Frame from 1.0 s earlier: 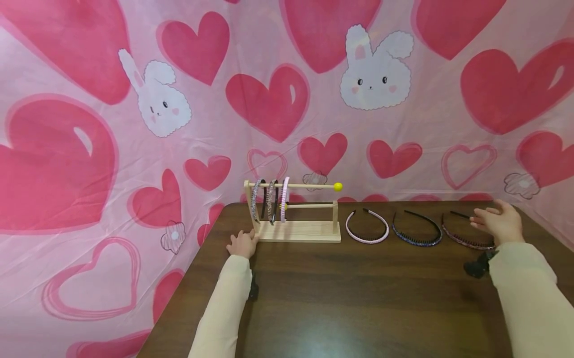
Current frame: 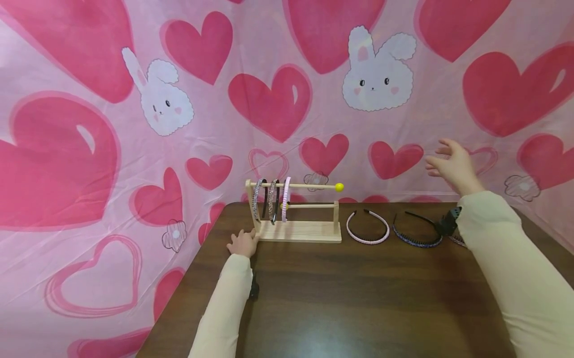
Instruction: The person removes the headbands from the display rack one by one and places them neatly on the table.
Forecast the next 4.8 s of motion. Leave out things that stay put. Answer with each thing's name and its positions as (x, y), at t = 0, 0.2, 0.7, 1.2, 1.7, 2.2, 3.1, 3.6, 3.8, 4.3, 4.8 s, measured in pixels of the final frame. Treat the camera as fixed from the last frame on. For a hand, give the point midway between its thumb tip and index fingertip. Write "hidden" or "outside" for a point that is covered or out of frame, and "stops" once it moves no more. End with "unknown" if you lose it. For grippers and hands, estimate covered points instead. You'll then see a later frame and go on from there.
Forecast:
right hand: (436, 146) (424, 140) (394, 133) (363, 136) (328, 145) (309, 158) (288, 179) (283, 185) (281, 186) (282, 187) (292, 177)

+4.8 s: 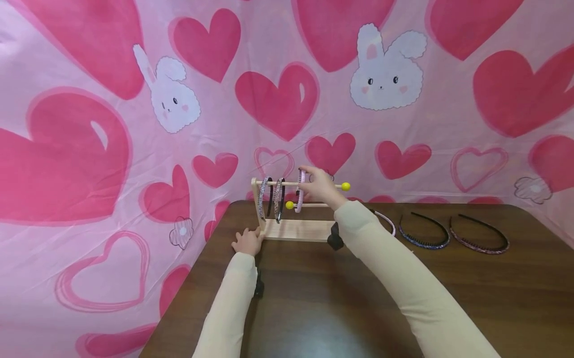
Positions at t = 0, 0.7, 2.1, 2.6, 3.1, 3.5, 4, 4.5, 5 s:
light pink headband with black teeth: (301, 192) (310, 188) (359, 183) (375, 188) (381, 205) (387, 227) (393, 245) (394, 257) (394, 271)
right hand: (298, 175) (311, 173) (370, 177) (388, 181) (396, 197) (402, 220) (409, 238) (414, 259) (420, 286)

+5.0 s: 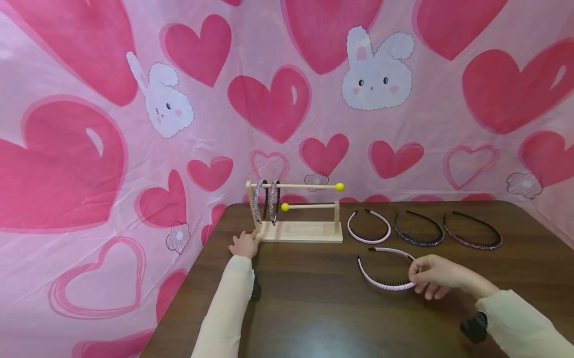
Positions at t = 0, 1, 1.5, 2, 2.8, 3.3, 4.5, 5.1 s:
right hand: (414, 283) (392, 297) (390, 285) (384, 246) (343, 183) (315, 173) (270, 186) (267, 191)

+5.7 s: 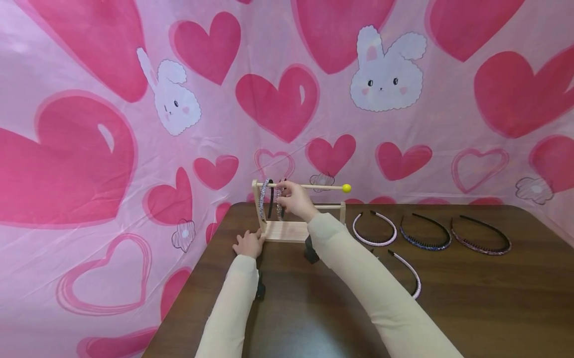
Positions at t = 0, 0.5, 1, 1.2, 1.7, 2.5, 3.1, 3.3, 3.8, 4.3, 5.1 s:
black headband with bronze glitter: (281, 200) (284, 196) (296, 183) (302, 180) (318, 178) (350, 179) (373, 181) (383, 187) (404, 200) (422, 216) (442, 240)
right hand: (276, 193) (284, 187) (297, 175) (303, 173) (321, 172) (356, 172) (383, 175) (392, 179) (415, 192) (432, 208) (451, 234)

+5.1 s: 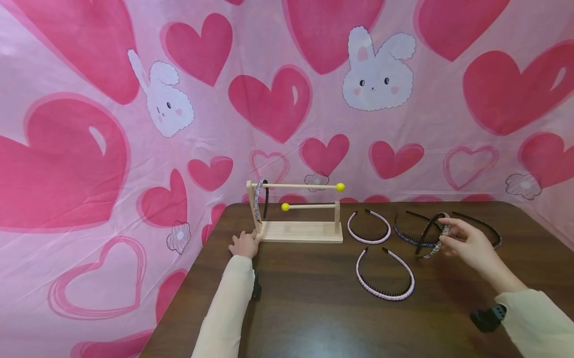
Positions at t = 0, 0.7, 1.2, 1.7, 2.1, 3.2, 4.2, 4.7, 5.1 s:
black headband with bronze glitter: (434, 237) (448, 251) (451, 263) (454, 275) (453, 279) stops
right hand: (443, 230) (465, 253) unknown

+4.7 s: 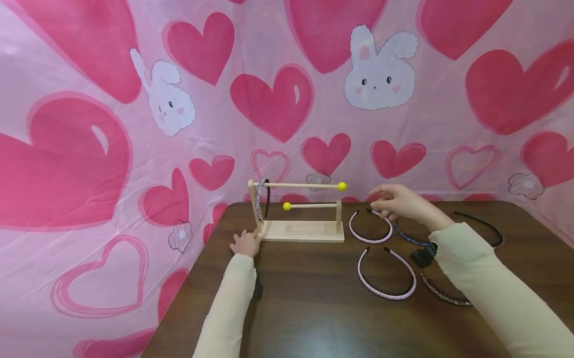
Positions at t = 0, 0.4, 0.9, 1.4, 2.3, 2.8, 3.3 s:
right hand: (371, 202) (347, 195) (312, 184) (283, 182) (261, 193) (257, 193) (253, 193)

